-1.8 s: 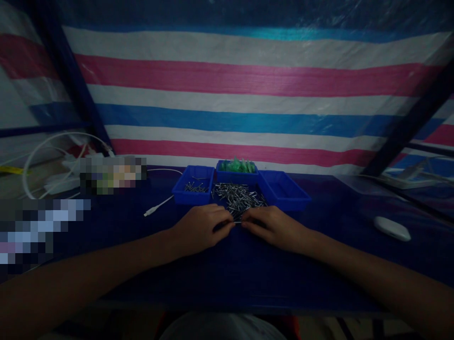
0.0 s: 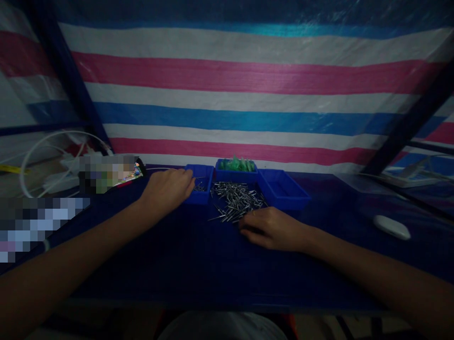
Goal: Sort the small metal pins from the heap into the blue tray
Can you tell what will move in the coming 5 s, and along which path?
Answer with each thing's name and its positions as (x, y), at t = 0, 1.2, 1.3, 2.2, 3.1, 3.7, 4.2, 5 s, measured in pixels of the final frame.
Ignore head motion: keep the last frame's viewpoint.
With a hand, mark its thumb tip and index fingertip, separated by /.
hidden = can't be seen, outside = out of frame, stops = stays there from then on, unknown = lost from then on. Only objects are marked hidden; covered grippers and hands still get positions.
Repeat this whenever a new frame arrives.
small metal pin: hidden hidden hidden hidden (234, 229) (234, 227) (231, 225) (229, 215)
left hand: (194, 180)/(186, 182) (206, 212)/(205, 213) (206, 213)/(205, 213) (223, 223)/(219, 224) (232, 234)/(229, 233) (234, 230)/(231, 227) (230, 227)/(230, 226) (222, 216)/(224, 217)
right hand: (246, 234)/(241, 234) (210, 193)/(212, 193) (209, 195)/(211, 193) (240, 242)/(244, 241) (238, 234)/(239, 233) (236, 232)/(238, 235) (237, 228)/(237, 232) (238, 216)/(237, 220)

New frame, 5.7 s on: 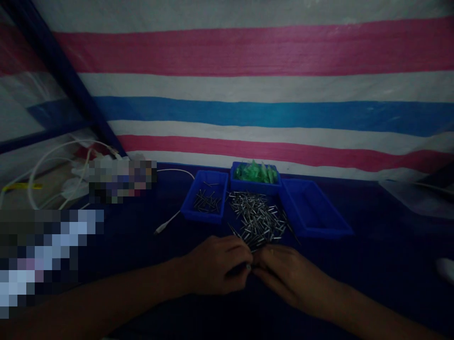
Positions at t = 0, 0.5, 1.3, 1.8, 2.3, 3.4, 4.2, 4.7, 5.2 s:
small metal pin: (250, 267) (262, 262) (257, 265) (257, 268) (258, 273) hidden hidden hidden hidden
left hand: (246, 269)/(252, 266) (259, 267)/(259, 265) (251, 269)/(250, 270) (251, 273)/(245, 278) (251, 273)/(248, 274) (226, 224)/(222, 222) (232, 253)/(223, 250) (225, 246)/(225, 247) (221, 248)/(221, 249)
right hand: (259, 269)/(258, 275) (262, 270)/(268, 278) (259, 277)/(263, 278) (264, 282)/(257, 277) (260, 287)/(260, 280) (265, 272)/(260, 266) (269, 264)/(270, 266) (254, 241)/(254, 243) (228, 211)/(230, 212)

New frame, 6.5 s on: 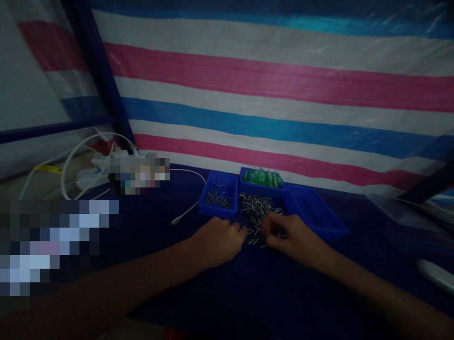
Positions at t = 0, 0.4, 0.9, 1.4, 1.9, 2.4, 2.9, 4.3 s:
small metal pin: hidden hidden hidden (268, 263) (268, 255) (270, 257) (270, 252) (266, 252)
left hand: (240, 240)/(237, 239) (260, 256)/(248, 252) (263, 271)/(253, 266) (263, 264)/(257, 261) (267, 257)/(260, 254) (269, 262)/(261, 257) (265, 253)/(262, 252) (260, 253)/(260, 253)
right hand: (267, 235)/(265, 236) (276, 247)/(261, 243) (273, 261)/(275, 267) (273, 261)/(275, 265) (273, 260)/(273, 265) (274, 260)/(275, 266) (275, 256)/(275, 259) (274, 261)/(272, 260)

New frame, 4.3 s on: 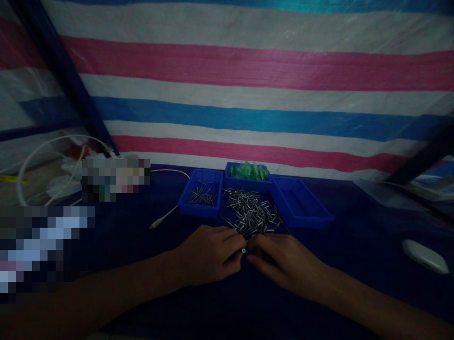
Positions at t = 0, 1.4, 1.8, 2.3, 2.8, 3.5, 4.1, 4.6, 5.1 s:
left hand: (238, 252)/(238, 252) (240, 249)/(234, 251) (240, 255)/(235, 261) (241, 257)/(238, 260) (240, 245)/(238, 247) (239, 252)/(235, 254) (229, 219)/(230, 219) (206, 196)/(199, 200) (222, 236)/(219, 237)
right hand: (252, 258)/(252, 257) (254, 253)/(257, 258) (254, 259)/(247, 257) (252, 265)/(254, 262) (254, 249)/(254, 251) (253, 256)/(250, 254) (255, 253)/(249, 247) (255, 262)/(250, 261) (256, 262)/(247, 257)

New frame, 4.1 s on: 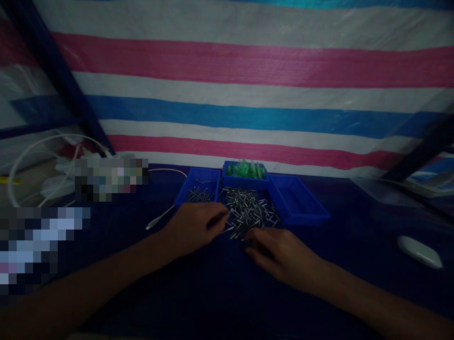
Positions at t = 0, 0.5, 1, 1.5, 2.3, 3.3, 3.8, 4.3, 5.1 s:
left hand: (225, 218)/(227, 217) (202, 195)/(195, 199) (219, 235)/(216, 236) (205, 231)/(216, 229) (213, 234)/(227, 232) (219, 243)/(220, 242) (222, 239)/(219, 240) (234, 264)/(228, 262) (236, 251)/(234, 255)
right hand: (251, 252)/(245, 245) (251, 260)/(247, 259) (253, 261)/(244, 256) (253, 262)/(245, 257) (266, 228)/(265, 227) (239, 206)/(236, 211) (251, 224)/(250, 225) (250, 257)/(249, 264) (249, 255)/(244, 257)

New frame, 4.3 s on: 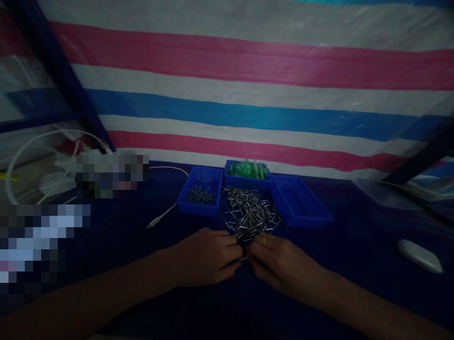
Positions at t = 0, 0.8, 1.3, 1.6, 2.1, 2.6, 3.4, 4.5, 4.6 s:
small metal pin: (243, 259) (248, 254) (249, 267) (247, 258) (246, 250) (249, 253) stops
left hand: (238, 266)/(232, 264) (240, 254)/(237, 257) (246, 266)/(247, 266) (240, 260)/(240, 261) (242, 258)/(241, 254) (248, 257)/(245, 252) (242, 255)/(239, 256) stops
right hand: (254, 260)/(252, 266) (253, 258)/(248, 259) (251, 263)/(255, 269) (251, 265)/(252, 261) (255, 253)/(254, 256) (255, 255)/(256, 263) stops

